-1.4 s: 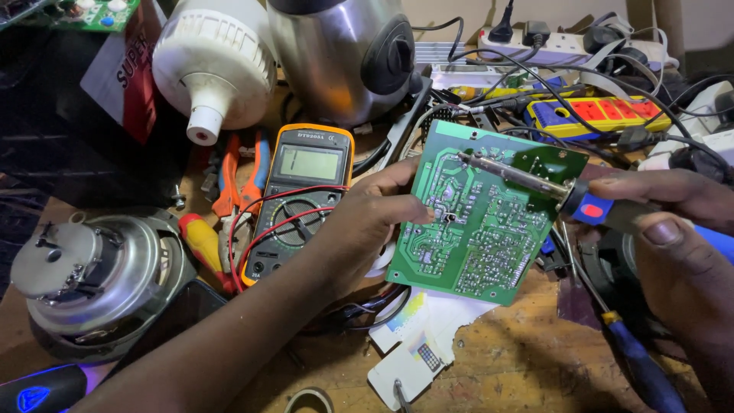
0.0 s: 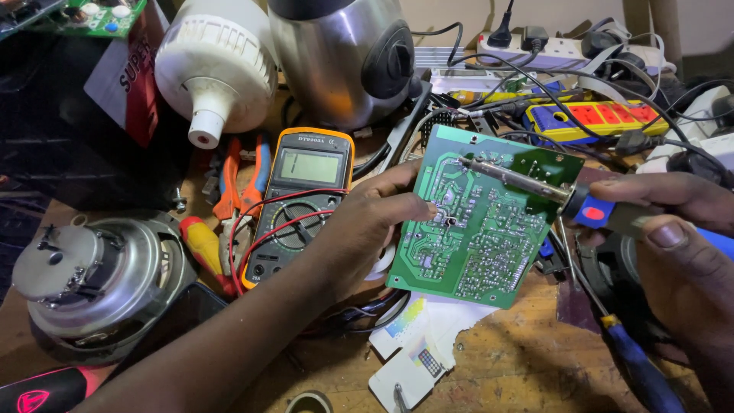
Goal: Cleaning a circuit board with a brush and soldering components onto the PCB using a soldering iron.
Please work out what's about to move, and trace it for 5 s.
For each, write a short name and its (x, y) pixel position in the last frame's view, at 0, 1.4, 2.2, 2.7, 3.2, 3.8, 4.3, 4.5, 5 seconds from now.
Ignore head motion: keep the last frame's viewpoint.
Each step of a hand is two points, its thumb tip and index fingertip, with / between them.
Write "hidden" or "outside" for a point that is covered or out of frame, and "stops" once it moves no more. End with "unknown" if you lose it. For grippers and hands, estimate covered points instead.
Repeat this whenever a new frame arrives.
blue-handled soldering iron: (614, 217) (619, 214) (659, 198) (670, 188) (663, 188) (655, 192) (654, 217) (656, 214) (658, 204)
left hand: (432, 220)/(461, 184) (432, 222)/(463, 187) (434, 221)/(463, 183) (441, 220)/(463, 182) (444, 222)/(467, 182) (434, 227)/(461, 187) (436, 233)/(461, 184) stops
right hand: (658, 229)/(601, 190) (663, 227)/(604, 190) (693, 184)/(647, 174) (717, 170)/(657, 165) (712, 167)/(647, 162) (699, 178)/(640, 168) (690, 211)/(645, 198) (694, 206)/(646, 199) (696, 195)/(648, 179)

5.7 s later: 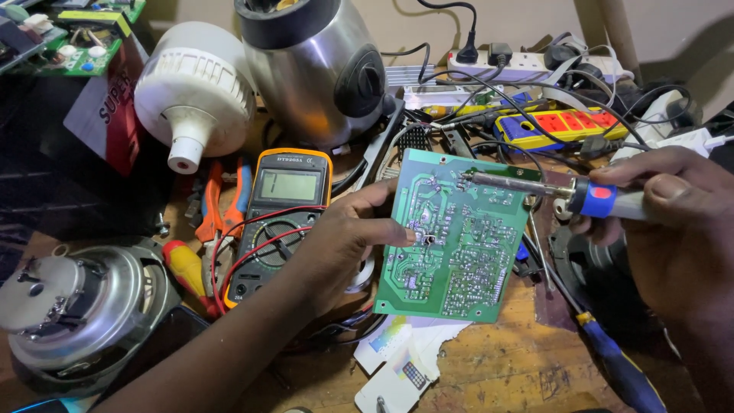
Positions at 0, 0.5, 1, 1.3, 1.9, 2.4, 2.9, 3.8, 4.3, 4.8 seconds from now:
green and yellow circuit board: (455, 236) (516, 228) (532, 289) (529, 299) (539, 295) (548, 322) (543, 323) (537, 322) (546, 314) (549, 322)
blue-handled soldering iron: (616, 203) (563, 171) (549, 187) (543, 191) (551, 192) (563, 219) (564, 220) (564, 218) (564, 214) (563, 221)
left hand: (412, 246)/(437, 192) (424, 276)/(438, 200) (435, 321)/(506, 287) (439, 325)/(530, 298) (542, 396)/(553, 306) (541, 370)/(527, 345) (509, 386)/(532, 376) (492, 375)/(512, 357) (535, 386)/(520, 336) (554, 394)/(525, 353)
right hand: (653, 185)/(609, 177) (630, 193)/(563, 167) (595, 206)/(555, 189) (592, 210)/(549, 193) (602, 201)/(556, 191) (612, 248)/(550, 230) (613, 253)/(551, 234) (616, 245)/(552, 231) (613, 237)/(550, 224) (612, 246)/(548, 231)

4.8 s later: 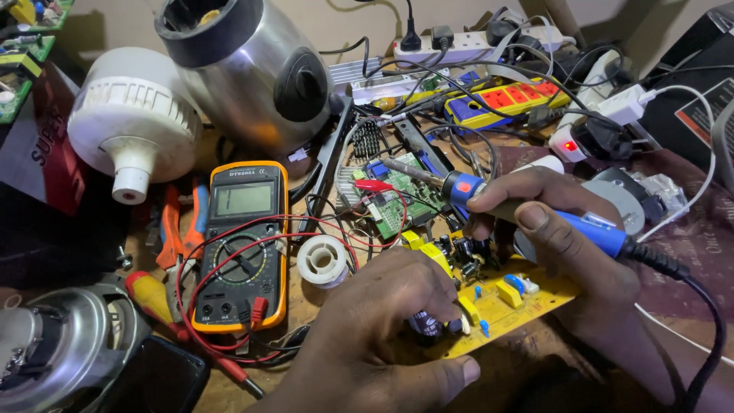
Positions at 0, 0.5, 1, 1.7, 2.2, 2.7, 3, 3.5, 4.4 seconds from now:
green and yellow circuit board: (477, 298) (476, 288) (473, 286) (419, 201) (384, 191) (409, 196) (407, 208) (398, 212) (380, 230)
blue-handled soldering iron: (486, 198) (487, 191) (485, 188) (535, 131) (503, 142) (489, 177) (488, 180) (478, 184) (568, 147)
left hand: (479, 367)/(453, 332) (473, 350)/(473, 320) (468, 340)/(457, 296) (396, 234)/(400, 194) (363, 231)/(354, 141) (359, 213)/(357, 170) (392, 252)/(392, 223) (386, 257)/(391, 208) (366, 227)/(359, 197)
right hand: (527, 216)/(478, 210) (528, 204)/(476, 199) (527, 197)/(476, 193) (563, 135)/(524, 135) (518, 149)/(491, 139) (475, 192)/(463, 169) (476, 197)/(473, 174) (465, 198)/(462, 186) (603, 137)/(571, 137)

